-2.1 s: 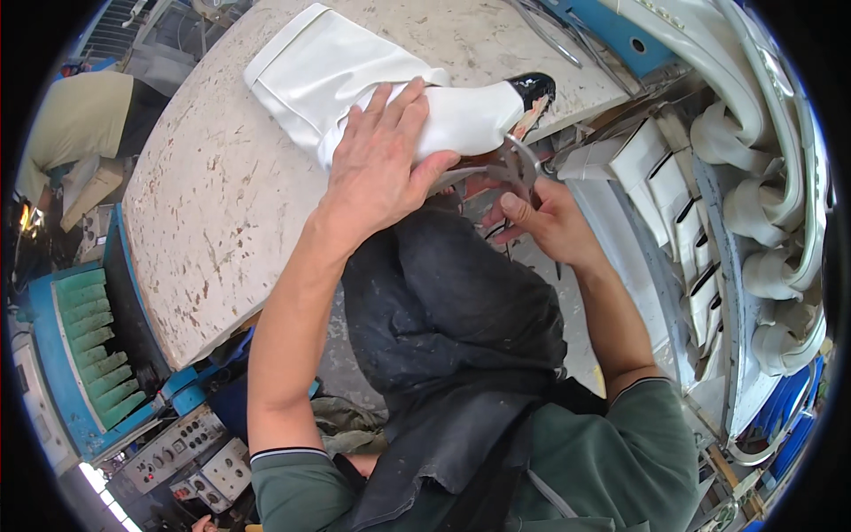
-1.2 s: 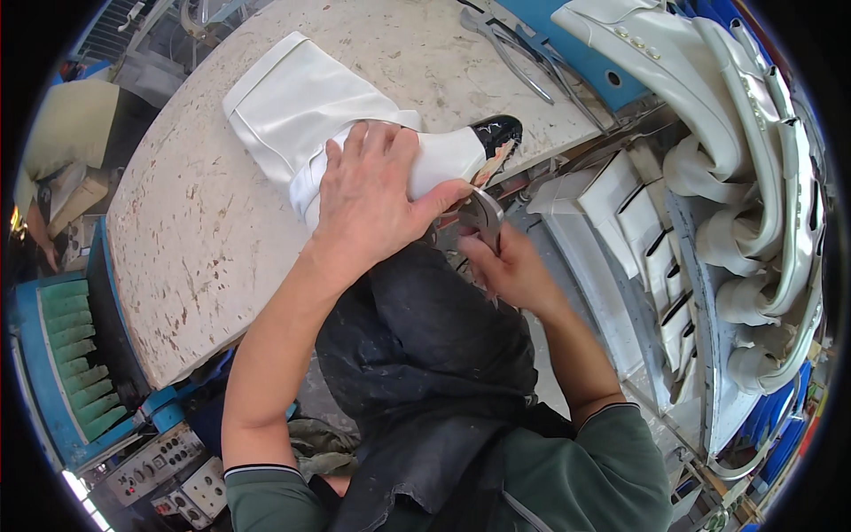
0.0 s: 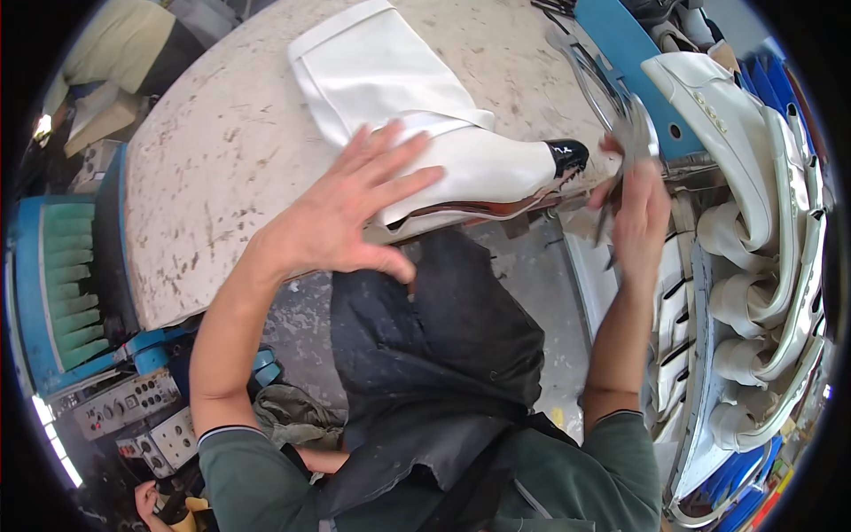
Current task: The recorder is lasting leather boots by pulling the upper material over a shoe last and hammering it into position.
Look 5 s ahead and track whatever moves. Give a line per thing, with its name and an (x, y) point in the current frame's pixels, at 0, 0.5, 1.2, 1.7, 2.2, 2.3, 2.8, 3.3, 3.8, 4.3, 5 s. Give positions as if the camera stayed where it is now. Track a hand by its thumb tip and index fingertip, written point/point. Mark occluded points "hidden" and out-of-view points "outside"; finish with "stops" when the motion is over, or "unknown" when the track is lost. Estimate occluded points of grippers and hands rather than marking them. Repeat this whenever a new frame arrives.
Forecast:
white boot with black toe cap: (425, 133) (405, 263) (419, 315) (417, 318) (405, 319) (406, 319) (418, 304) (414, 313) (410, 310) (411, 312) (397, 367)
metal lasting pliers: (625, 166) (516, 339) (531, 331) (508, 378) (454, 380) (457, 365) (451, 343) (501, 355) (452, 384) (476, 390) (612, 372)
left hand: (405, 233)/(438, 150) (357, 347)/(392, 268) (411, 342)/(419, 305) (405, 351)/(422, 306) (364, 322)/(403, 314) (364, 323)/(401, 315) (380, 315)/(411, 309) (381, 317)/(411, 310) (382, 315)/(411, 310) (377, 315)/(403, 305) (438, 400)/(415, 319)
right hand: (608, 164)/(587, 159) (492, 369)/(499, 323) (526, 318)/(517, 321) (472, 377)/(472, 361) (442, 374)/(449, 385) (452, 361)/(453, 387) (431, 368)/(479, 356) (441, 366)/(461, 359) (421, 396)/(441, 388) (461, 401)/(480, 393) (716, 359)/(688, 326)

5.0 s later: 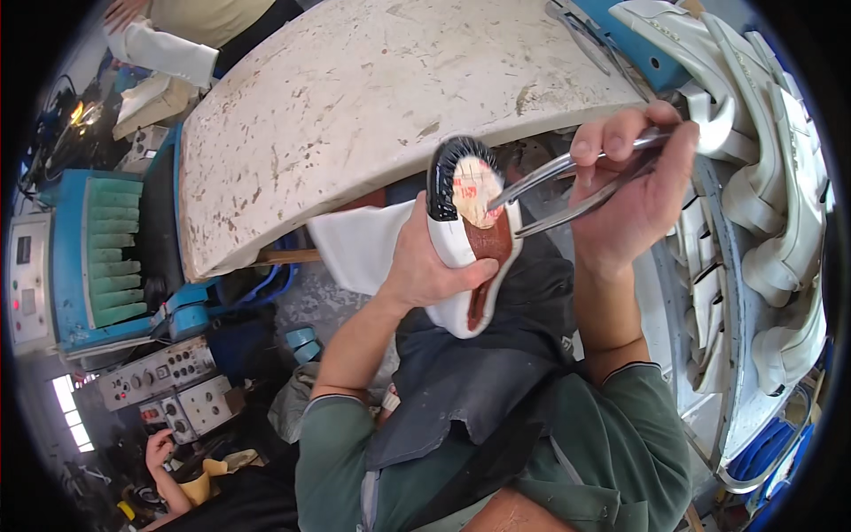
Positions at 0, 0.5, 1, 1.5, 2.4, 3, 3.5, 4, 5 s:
white boot with black toe cap: (445, 239) (449, 222) (459, 228) (470, 230) (453, 247) (450, 259) (457, 263) (450, 264) (436, 251)
metal lasting pliers: (618, 162) (619, 161) (626, 175) (632, 175) (584, 192) (565, 260) (622, 259) (533, 232) (541, 91)
left hand: (483, 273)/(461, 196) (514, 257)/(471, 182) (515, 281)/(476, 194) (522, 282)/(474, 207) (496, 288)/(460, 211) (486, 303)/(465, 227) (480, 294)/(470, 238) (441, 265)/(476, 244) (430, 239)/(447, 204)
right hand: (697, 139)/(648, 98) (657, 121)/(606, 108) (699, 152)/(648, 126) (703, 138)/(651, 121) (568, 183)/(550, 214) (539, 252)/(536, 253) (529, 260)/(532, 234) (505, 240)/(503, 245) (530, 136)/(530, 103)

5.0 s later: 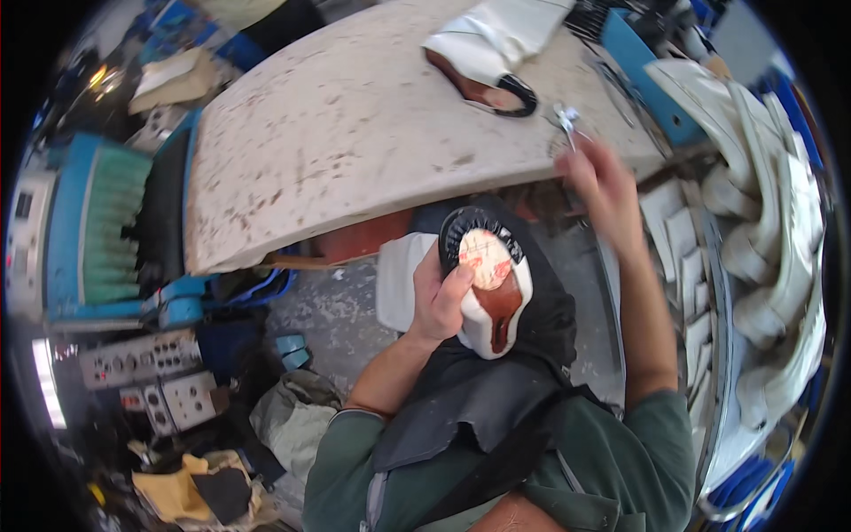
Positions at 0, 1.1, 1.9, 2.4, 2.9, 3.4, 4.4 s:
white boot with black toe cap: (468, 279) (495, 210) (593, 299) (619, 304) hidden hidden hidden
white boot with black toe cap: (489, 47) (489, 47) (489, 47) (489, 47) (489, 47) (497, 34) (448, 271)
left hand: (465, 268)/(482, 236) (514, 260)/(513, 222) (607, 327)/(607, 335) (620, 327)/(616, 341) (538, 266)/(542, 262) (478, 174)/(475, 169) (415, 225)/(454, 218)
right hand: (563, 182)/(564, 148) (516, 243)/(533, 191) (577, 334)/(582, 329) (612, 309)/(613, 308) (606, 298)/(603, 299) (476, 123)/(498, 93) (499, 332)/(501, 278)

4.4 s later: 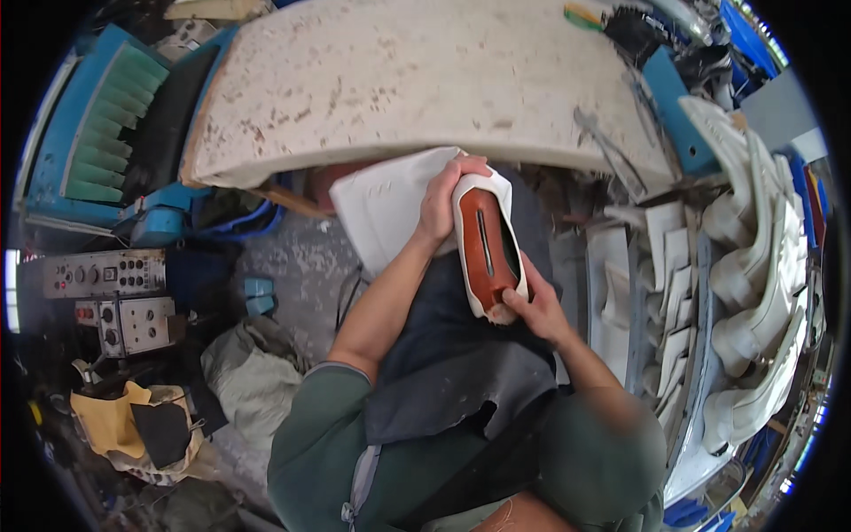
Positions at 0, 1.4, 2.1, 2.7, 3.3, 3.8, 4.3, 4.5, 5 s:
metal lasting pliers: (605, 146) (573, 228) (506, 251) (526, 241) (472, 192) (574, 194) (563, 182) (559, 189) (566, 182)
white boot with black toe cap: (459, 226) (469, 224) (461, 219) (462, 222) (365, 153) (577, 112) stops
left hand: (452, 163)/(487, 169) (484, 235)/(469, 198) (481, 237)/(473, 196) (488, 227)/(470, 194) (429, 278)/(387, 220) (530, 145)/(552, 109) (530, 150)/(551, 111) (526, 152)/(548, 112) (552, 141)/(556, 112)
right hand: (505, 290)/(513, 241) (572, 216)/(557, 227) (496, 257)/(512, 250) (504, 256)/(520, 247) (464, 209)/(452, 176) (571, 196)/(554, 189) (544, 183)/(555, 171) (539, 182)/(552, 169) (554, 182)/(550, 181)

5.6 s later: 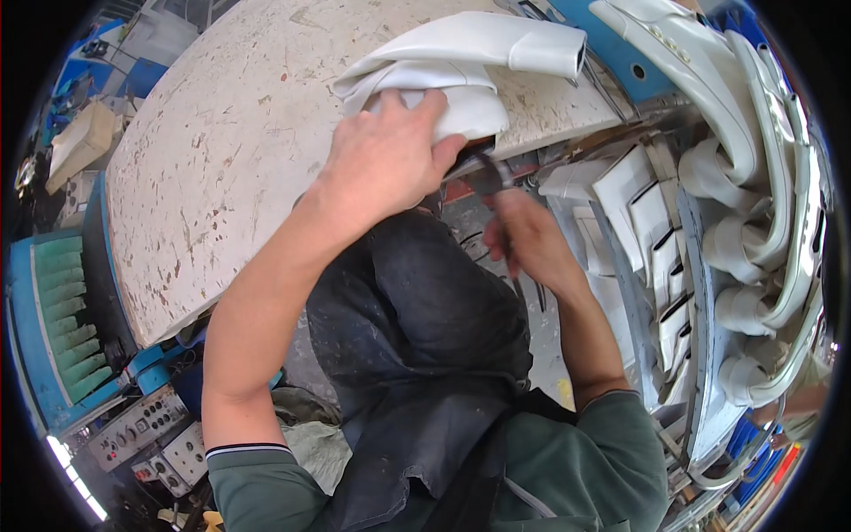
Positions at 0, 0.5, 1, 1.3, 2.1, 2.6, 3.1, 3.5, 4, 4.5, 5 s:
metal lasting pliers: (503, 206) (467, 132) (441, 149) (443, 157) (495, 91) (390, 220) (393, 224) (436, 206) (446, 204) (464, 191) (452, 157)
white boot with black toe cap: (439, 90) (413, 79) (386, 91) (394, 87) (296, 144) (289, 153) (314, 155) (310, 149) (310, 140) (316, 136) (314, 133)
left hand: (451, 144)/(425, 100) (410, 134)/(397, 85) (377, 170)/(362, 111) (383, 181)/(366, 110) (246, 167)/(254, 148) (327, 212)/(301, 167) (342, 218)/(312, 165) (344, 198)/(320, 151) (367, 186)/(353, 125) (403, 169)/(378, 105) (381, 167)/(388, 99)
right hand: (492, 197)/(485, 194) (461, 148)/(453, 152) (447, 153)/(431, 170) (452, 164)/(433, 179) (470, 126)/(481, 89) (370, 242)/(385, 228) (388, 244)/(407, 228) (415, 228)/(433, 208) (422, 219)/(419, 207) (447, 204)/(458, 199) (462, 162)/(441, 184)

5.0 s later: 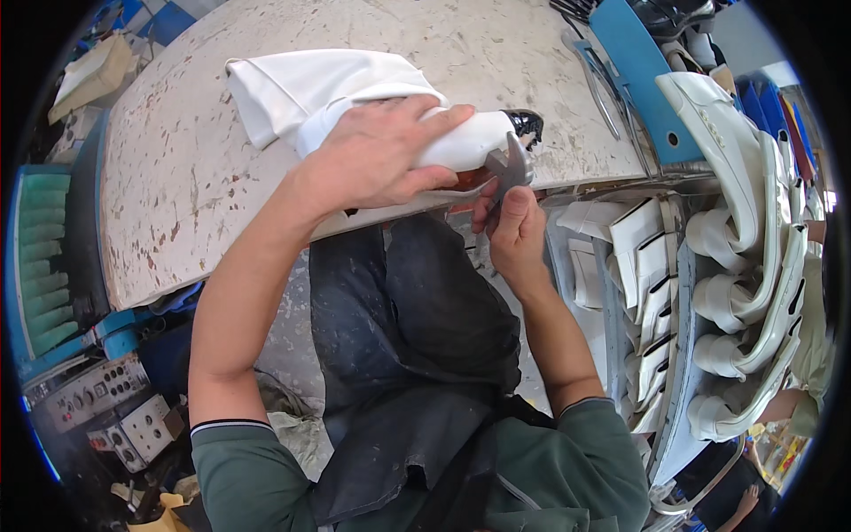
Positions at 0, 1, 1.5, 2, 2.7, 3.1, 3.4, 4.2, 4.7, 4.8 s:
metal lasting pliers: (509, 180) (545, 226) (504, 339) (439, 329) (488, 332) (428, 328) (432, 357) (452, 356) (592, 302) (606, 340)
white boot with black toe cap: (379, 120) (369, 198) (391, 312) (384, 306) (386, 306) (381, 304) (385, 305) (373, 311) (374, 338) (382, 344)
left hand: (438, 172)/(462, 108) (357, 282)/(333, 182) (390, 328)/(395, 293) (375, 333)/(391, 295) (392, 348)/(392, 289) (354, 315)/(392, 290) (358, 303)/(395, 289) (364, 312)/(381, 291) (408, 367)/(382, 301) (414, 377)/(374, 291)
right hand: (521, 187)/(488, 201) (510, 262)/(509, 217) (489, 346)/(493, 342) (433, 327)/(444, 353) (429, 357)/(439, 346) (415, 348)/(440, 338) (399, 372)/(422, 358) (449, 368)/(467, 360) (660, 271)/(602, 259) (711, 329)/(672, 309)

